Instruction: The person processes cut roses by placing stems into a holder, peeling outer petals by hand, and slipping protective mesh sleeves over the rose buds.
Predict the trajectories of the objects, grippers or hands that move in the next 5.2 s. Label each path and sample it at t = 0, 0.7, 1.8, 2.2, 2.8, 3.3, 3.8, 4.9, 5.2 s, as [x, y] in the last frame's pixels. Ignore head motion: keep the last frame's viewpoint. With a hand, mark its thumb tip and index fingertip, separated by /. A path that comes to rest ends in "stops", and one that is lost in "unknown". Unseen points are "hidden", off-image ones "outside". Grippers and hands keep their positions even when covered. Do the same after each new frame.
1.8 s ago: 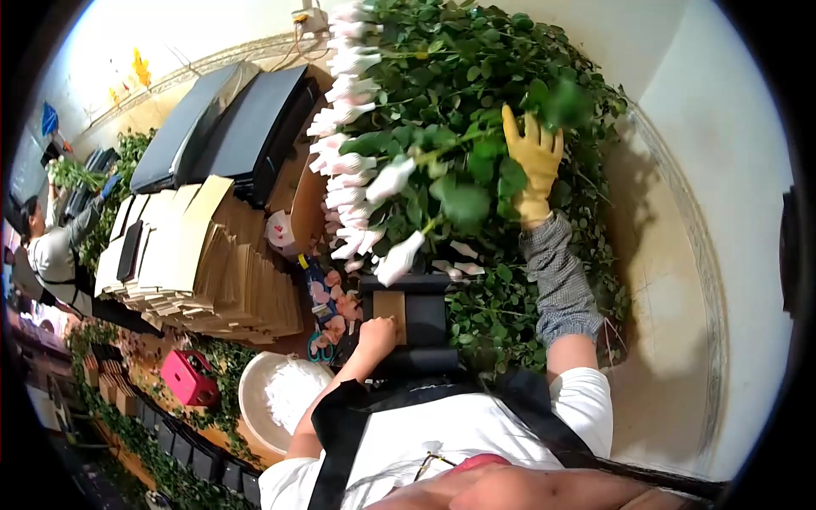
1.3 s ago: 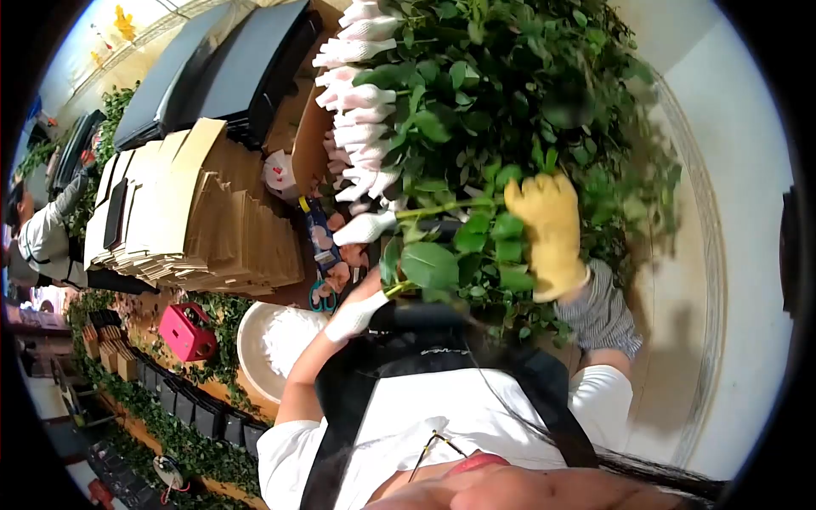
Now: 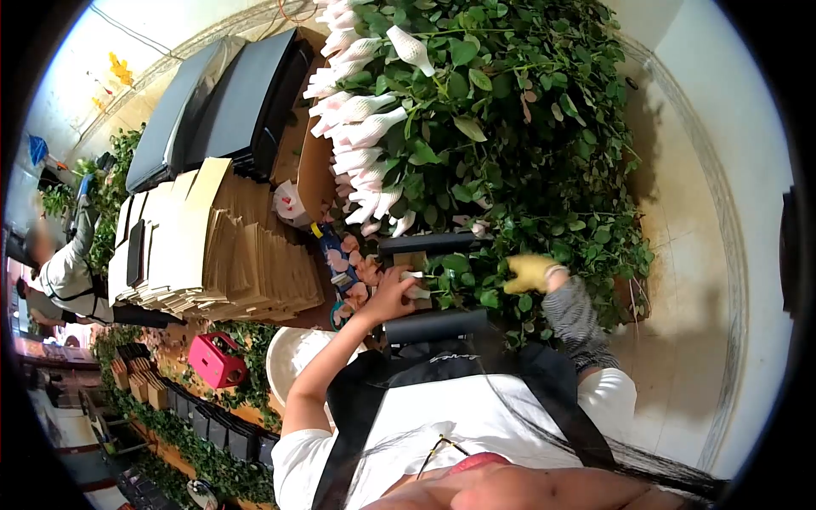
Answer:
rose with mesh-covered bud: [491, 96] [524, 145] [523, 193] [538, 211] [551, 222] hidden hidden hidden hidden
pair of roses with mesh-covered buds: hidden hidden hidden hidden [456, 101] [506, 243] [506, 273] [524, 281] [561, 218]
left hand: [412, 304]/[417, 286] [418, 275]/[405, 226] [423, 265]/[418, 239] [414, 294]/[418, 279] [419, 296]/[420, 282] [419, 296]/[419, 274] [468, 285]/[464, 243] [409, 291]/[416, 273] [418, 294]/[421, 279]
right hand: [508, 282]/[505, 263] [548, 184]/[545, 172] [568, 220]/[560, 198] [572, 218]/[565, 200] [496, 91]/[470, 71] [557, 210]/[545, 209] [541, 238]/[527, 235] [539, 263]/[534, 250] [565, 215]/[573, 195]

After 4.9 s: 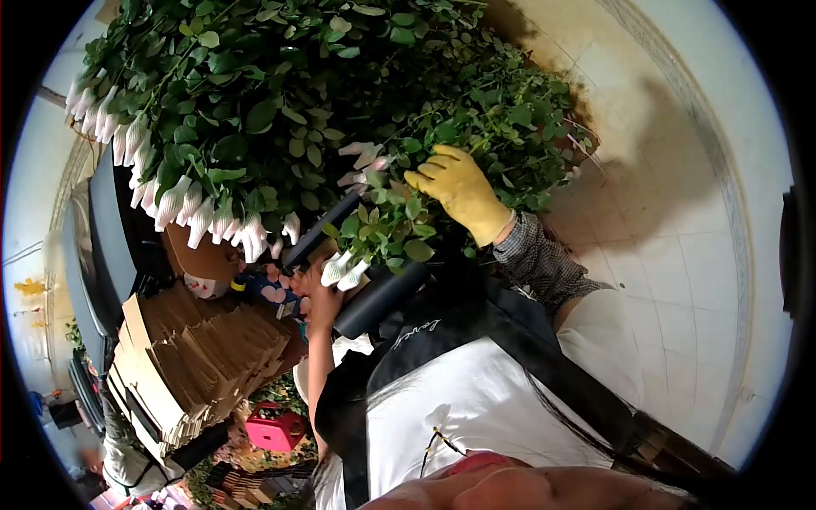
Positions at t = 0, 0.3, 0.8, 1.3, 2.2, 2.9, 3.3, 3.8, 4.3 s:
pair of roses with mesh-covered buds: [421, 210] [426, 117] [426, 114] [426, 114] [426, 114] [426, 114] [426, 114] [426, 114] hidden
pink rose with leafy stem: hidden hidden [193, 49] [172, 82] [408, 227] [395, 218] stops
small bunch of roses with mesh-covered buds: hidden hidden hidden hidden hidden [227, 47] [222, 41] [265, 82] [321, 182]
white mesh sleeve: hidden hidden hidden [93, 212] [334, 267] hidden hidden hidden hidden
right hand: [427, 181]/[412, 172] [429, 110]/[424, 86] [349, 125]/[335, 102] [183, 79]/[174, 82] [430, 239]/[423, 232] [272, 21]/[264, 15] [229, 34]/[220, 36] [284, 64]/[264, 56] [343, 133]/[311, 123]

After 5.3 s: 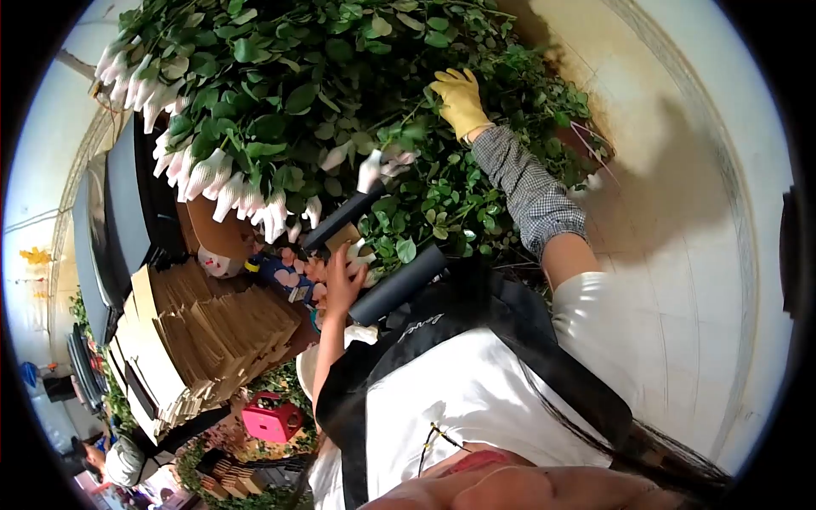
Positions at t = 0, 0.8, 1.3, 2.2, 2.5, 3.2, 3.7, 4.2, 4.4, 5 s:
small bunch of roses with mesh-covered buds: [433, 121] [417, 118] [451, 120] [445, 111] [445, 111] [445, 111] [445, 111] [445, 111] [445, 111] hidden
pink rose with leafy stem: hidden hidden hidden [286, 14] [318, 0] [424, 198] [419, 203] [411, 203] stops
pink rose with leafy stem: hidden hidden hidden hidden hidden hidden hidden hidden [352, 89] [398, 128]
white mesh sleeve: hidden hidden hidden hidden [166, 89] [349, 254] [339, 246] hidden hidden hidden
right hand: [437, 96]/[427, 78] [420, 104]/[411, 92] [459, 119]/[451, 100] [310, 16]/[307, 17] outside [435, 196]/[433, 190] [433, 205]/[431, 200] [407, 139]/[399, 133] [376, 82]/[368, 70] [444, 105]/[439, 99]

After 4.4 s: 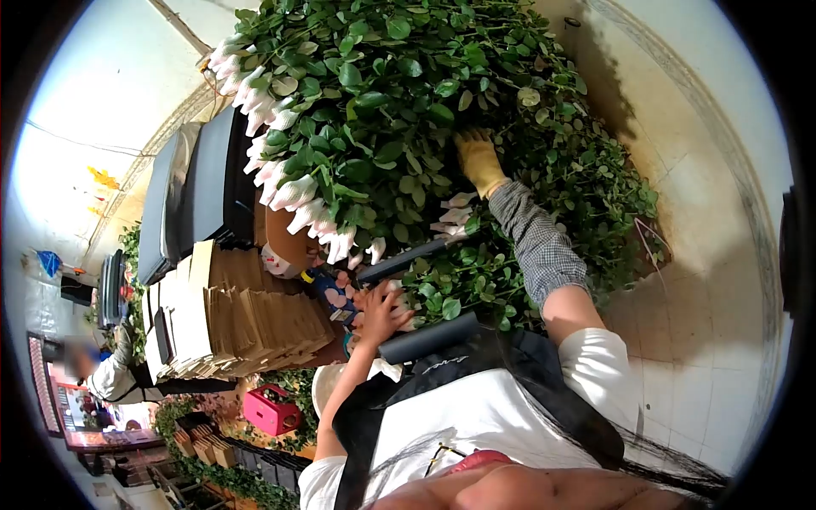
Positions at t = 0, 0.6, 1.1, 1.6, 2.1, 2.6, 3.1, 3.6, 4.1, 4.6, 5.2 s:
pink rose with leafy stem: [472, 301] [472, 301] [472, 301] [472, 301] [460, 308] [451, 307] stops
pink rose with leafy stem: [471, 285] [471, 285] [471, 285] [471, 285] [471, 285] [456, 294] stops
pink rose with leafy stem: [469, 273] [469, 273] [469, 273] [469, 273] [469, 273] [469, 273] [448, 280] stops
pink rose with leafy stem: [440, 147] [473, 195] [491, 218] [483, 261] [449, 259] [449, 259] [449, 259] [449, 259] [443, 260] stops
white mesh sleeve: hidden hidden hidden hidden [396, 297] [396, 297] [396, 297] [375, 322] hidden hidden hidden
white mesh sleeve: hidden [391, 260] [371, 243] [407, 274] [386, 276] [386, 276] [386, 276] [386, 276] [402, 279] [393, 279] [388, 276]
left hand: [410, 312]/[401, 290] [411, 312]/[400, 290] [409, 311]/[398, 287] [409, 313]/[399, 290] [396, 322]/[394, 329] [394, 313]/[388, 316] [386, 301]/[383, 303] [371, 308]/[372, 311] [358, 301]/[361, 305] [385, 293]/[385, 296] [395, 285]/[391, 291]
right hand: [461, 149]/[456, 135] [516, 187]/[513, 180] [594, 204]/[586, 183] [532, 269]/[526, 255] [423, 319]/[426, 311] [434, 305]/[439, 300] [419, 296]/[422, 289] [417, 289]/[420, 286] [429, 276]/[433, 276] [424, 279]/[429, 277] [421, 278]/[426, 274]

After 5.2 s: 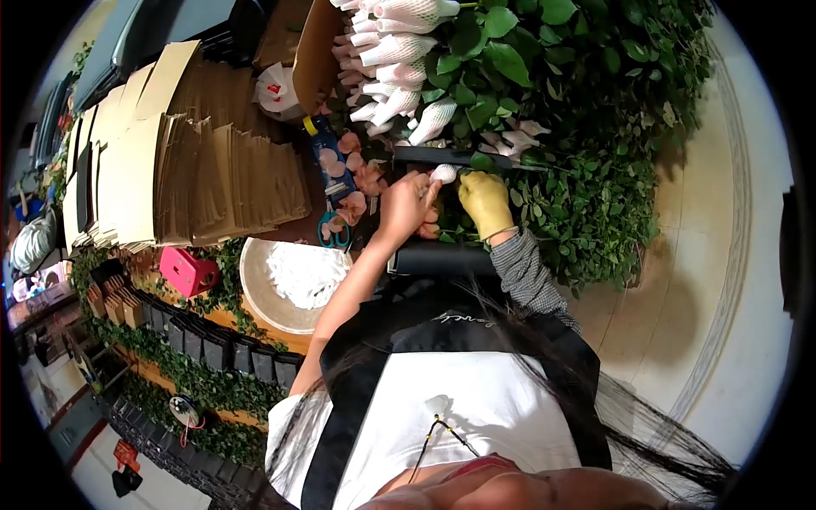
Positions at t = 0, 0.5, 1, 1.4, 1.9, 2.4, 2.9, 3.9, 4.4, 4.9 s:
pink rose with leafy stem: [488, 184] [488, 185] [481, 183] [496, 192] [528, 222] [539, 233] [538, 235] [521, 237] [517, 239] [514, 244]
white mesh sleeve: [442, 175] [303, 277] hidden hidden hidden hidden hidden hidden hidden hidden
left hand: [436, 185]/[423, 188] [304, 284]/[276, 274] [425, 186]/[415, 174] [454, 196]/[448, 186] [486, 215]/[481, 189] [504, 235]/[507, 210] [506, 246]/[511, 235] [483, 236]/[483, 224] [479, 236]/[484, 222] [478, 230]/[479, 216]
right hand: [458, 187]/[465, 184] [456, 186]/[463, 181] [455, 189]/[458, 176] [467, 198]/[467, 175] [505, 224]/[494, 207] [513, 232]/[505, 215] [514, 233]/[504, 217] [511, 232]/[502, 210] [516, 242]/[502, 218] [516, 243]/[501, 224]

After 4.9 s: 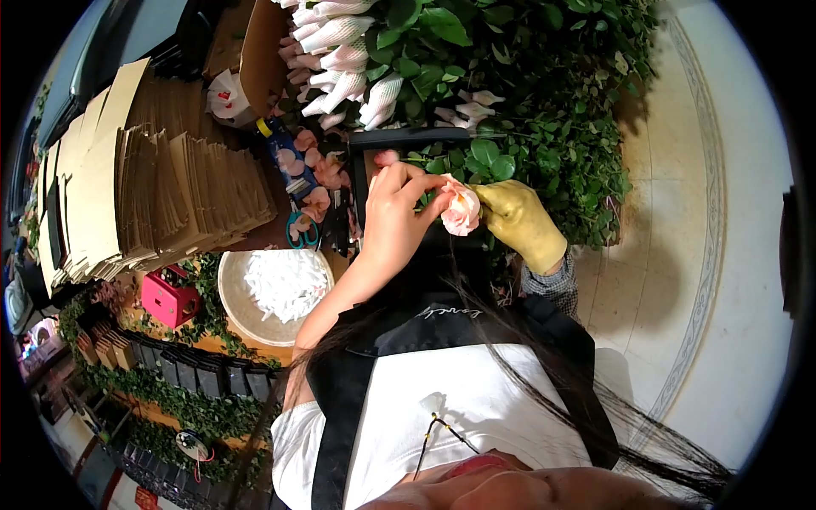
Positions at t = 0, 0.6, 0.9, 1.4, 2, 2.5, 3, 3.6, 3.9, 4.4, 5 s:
pink rose with leafy stem: [446, 206] [446, 206] [446, 206] [446, 206] [446, 206] [446, 206] [446, 206] [446, 206] [446, 206] [444, 203] [463, 202]
pink rose with leafy stem: [482, 207] [476, 211] [465, 186] [442, 157] stops
pale pink rose petal: [447, 186] [448, 200] [354, 213] hidden hidden hidden hidden hidden hidden hidden hidden
left hand: [442, 197]/[440, 181] [418, 203]/[432, 182] [338, 217]/[339, 210] [311, 311]/[303, 316] [400, 201]/[385, 175] [405, 204]/[390, 180] [408, 198]/[403, 193] [415, 173]/[412, 167] [348, 185]/[344, 179] [353, 207]/[353, 200] [417, 204]/[411, 182]
right hand: [485, 206]/[465, 189] [474, 213]/[455, 192] [450, 185]/[445, 174] [412, 180]/[401, 162] [415, 200]/[414, 192] [422, 196]/[428, 191] [424, 196]/[422, 187] [423, 197]/[431, 198] [420, 196]/[421, 190] [414, 212]/[420, 206] [430, 200]/[434, 195]

